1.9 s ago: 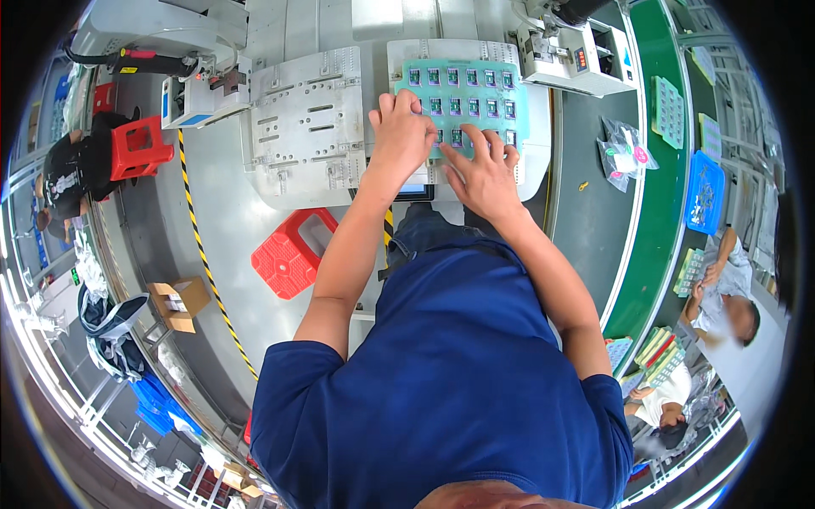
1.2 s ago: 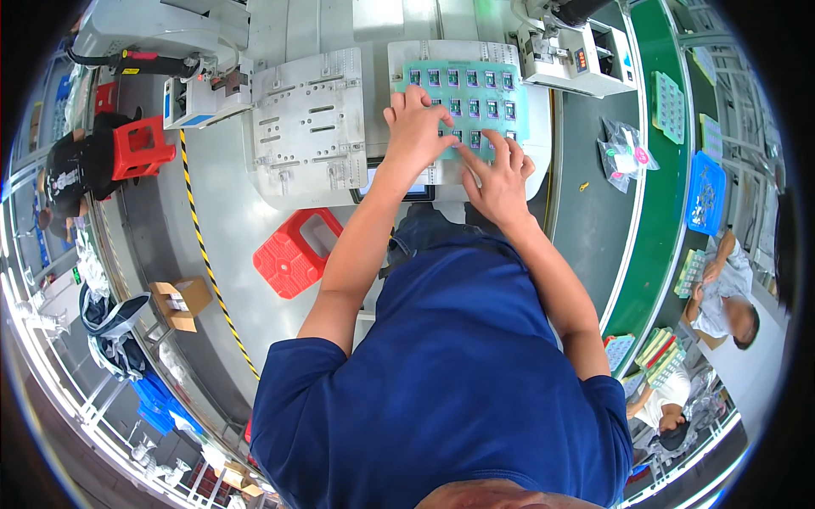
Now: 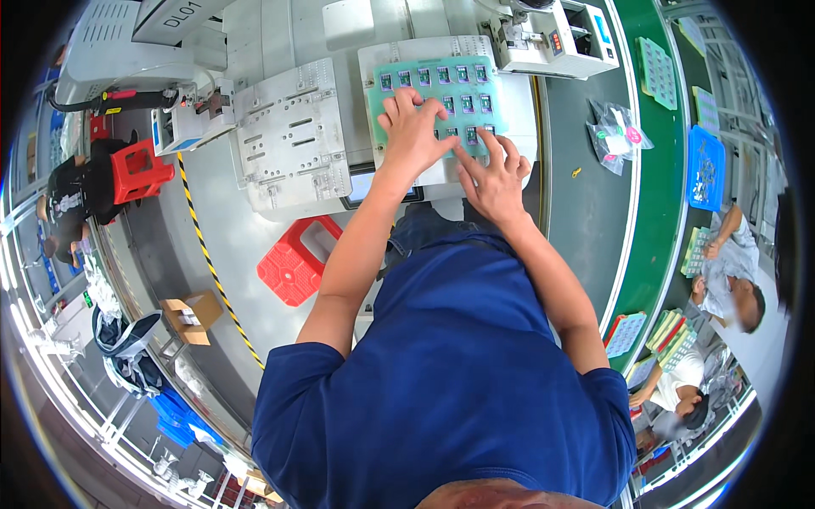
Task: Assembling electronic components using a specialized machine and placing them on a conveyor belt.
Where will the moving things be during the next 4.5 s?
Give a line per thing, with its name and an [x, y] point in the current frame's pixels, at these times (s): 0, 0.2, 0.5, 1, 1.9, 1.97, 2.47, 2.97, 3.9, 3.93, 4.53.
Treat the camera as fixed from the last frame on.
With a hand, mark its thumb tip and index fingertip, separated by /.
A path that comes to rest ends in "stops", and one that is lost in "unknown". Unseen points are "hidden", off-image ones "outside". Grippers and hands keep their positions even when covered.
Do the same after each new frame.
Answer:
left hand: [446, 137]/[440, 120] [446, 134]/[436, 116] [465, 135]/[455, 110] [472, 136]/[465, 111] [450, 120]/[439, 103] [429, 117]/[419, 103] [386, 193]/[381, 188] [486, 236]/[490, 229] [529, 287]/[529, 281] [532, 286]/[532, 279] [544, 291]/[546, 280]
right hand: [466, 169]/[459, 148] [465, 169]/[460, 149] [479, 164]/[478, 142] [488, 164]/[487, 142] [475, 207]/[466, 187] [466, 208]/[454, 188] [446, 204]/[445, 179] [474, 232]/[469, 220] [511, 317]/[529, 317] [512, 317]/[529, 314] [477, 336]/[478, 332]

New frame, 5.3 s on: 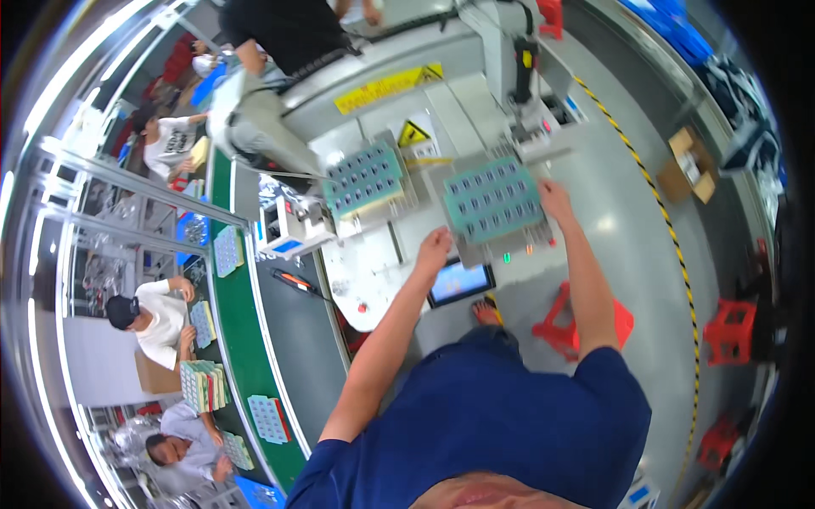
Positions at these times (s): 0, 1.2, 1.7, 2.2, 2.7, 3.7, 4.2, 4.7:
teal component tray: [492, 201] [362, 334] [279, 384] [256, 359] [255, 387] stops
teal component tray: [269, 419] [269, 419] [269, 419] [269, 419] [269, 419] [273, 445] [271, 435] [348, 352]
left hand: [451, 235]/[457, 234] [342, 365]/[345, 356] [285, 403]/[287, 400] [267, 375]/[268, 372] [277, 382]/[285, 378] [289, 415]/[289, 415] [304, 457]/[302, 451] [328, 387]/[331, 377]
right hand: [543, 188]/[543, 184] [408, 288]/[406, 290] [290, 340]/[293, 342] [258, 321]/[260, 323] [245, 401]/[244, 404] [269, 446]/[276, 446] [265, 417]/[268, 414] [375, 319]/[377, 312]

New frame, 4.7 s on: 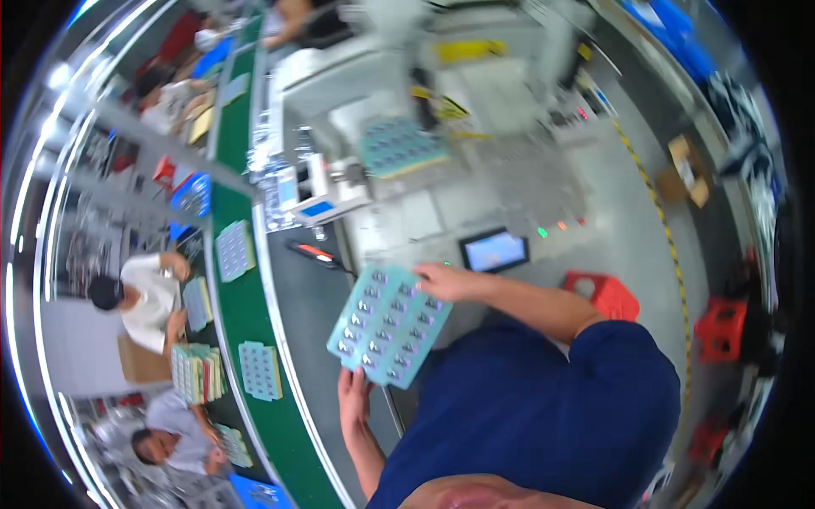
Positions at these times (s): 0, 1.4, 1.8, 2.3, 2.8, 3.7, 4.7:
teal component tray: [390, 323] [511, 181] [518, 179] [530, 174] stops
left hand: [358, 367]/[359, 356] [472, 186]/[465, 192] [480, 183]/[473, 192] [494, 229]/[492, 226] [493, 181]/[490, 179] [484, 163]/[479, 161] [497, 161]/[491, 159]
right hand: [415, 288]/[414, 282] [546, 175]/[546, 176] [548, 174]/[548, 174] [590, 200]/[589, 192] [539, 171]/[531, 157] [511, 175]/[505, 167] [517, 170]/[512, 160]

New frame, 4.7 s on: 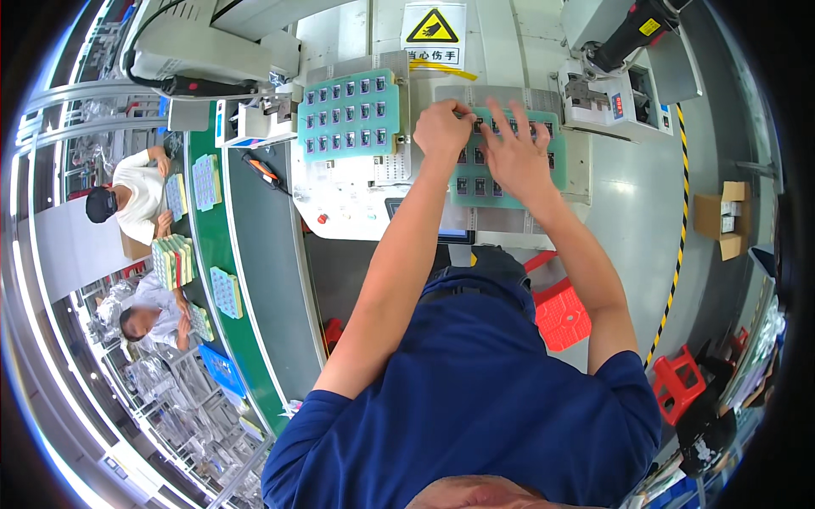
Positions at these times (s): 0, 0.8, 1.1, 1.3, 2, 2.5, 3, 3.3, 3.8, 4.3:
left hand: [471, 121]/[465, 116] [485, 115]/[480, 107] [484, 118]/[480, 111] [485, 118]/[480, 111] [504, 119]/[497, 109] [502, 120]/[494, 111] [523, 125]/[519, 112] [519, 121]/[513, 111] [522, 122]/[516, 110] [534, 125]/[530, 115]
right hand: [488, 146]/[487, 130] [503, 134]/[502, 128] [505, 144]/[507, 132] [502, 151]/[506, 133] [523, 152]/[526, 140] [519, 153]/[518, 137] [538, 151]/[540, 136] [540, 143]/[539, 134] [546, 150]/[542, 141] [555, 143]/[553, 138]

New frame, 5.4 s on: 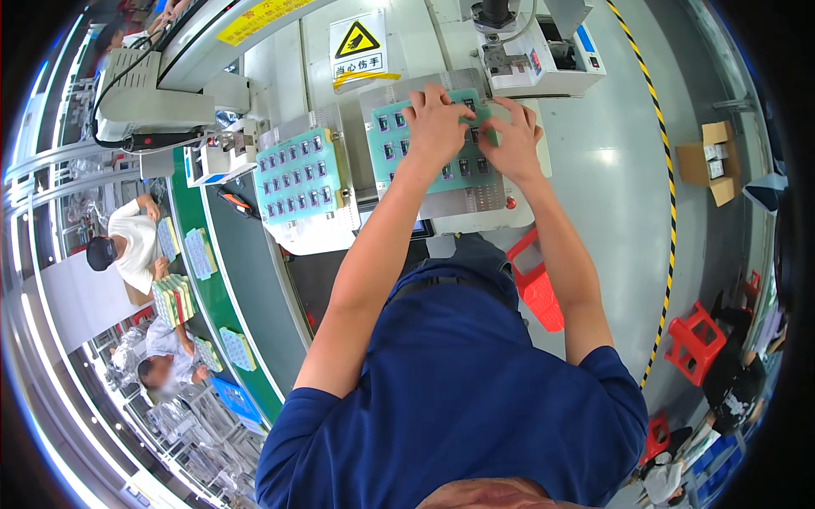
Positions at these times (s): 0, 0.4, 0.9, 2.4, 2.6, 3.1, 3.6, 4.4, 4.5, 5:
right hand: [486, 140]/[485, 133] [489, 146]/[489, 141] [495, 154]/[488, 146] [502, 143]/[491, 129] [502, 148]/[492, 132] [474, 153]/[464, 142] [473, 145]/[474, 145] [454, 157]/[450, 148] [456, 158]/[453, 150] [445, 160]/[435, 144]

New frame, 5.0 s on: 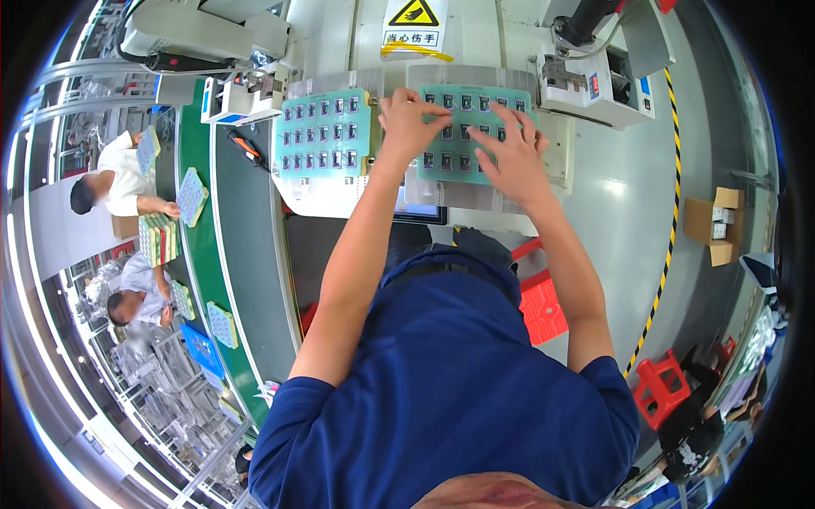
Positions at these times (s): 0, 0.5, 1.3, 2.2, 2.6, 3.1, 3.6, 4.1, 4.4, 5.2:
left hand: [451, 124]/[448, 112] [458, 123]/[456, 113] [444, 124]/[444, 116] [420, 130]/[420, 121] [430, 124]/[426, 116] [429, 124]/[424, 118] [430, 127]/[424, 119] [418, 166]/[424, 150] [428, 161]/[428, 153] [443, 174]/[444, 158]
right hand: [483, 154]/[478, 136] [477, 160]/[474, 145] [460, 161]/[458, 145] [450, 150]/[444, 136] [447, 158]/[440, 142] [444, 141]/[443, 132] [453, 148]/[446, 138] [452, 172]/[441, 156] [445, 181]/[439, 169] [463, 187]/[456, 169]

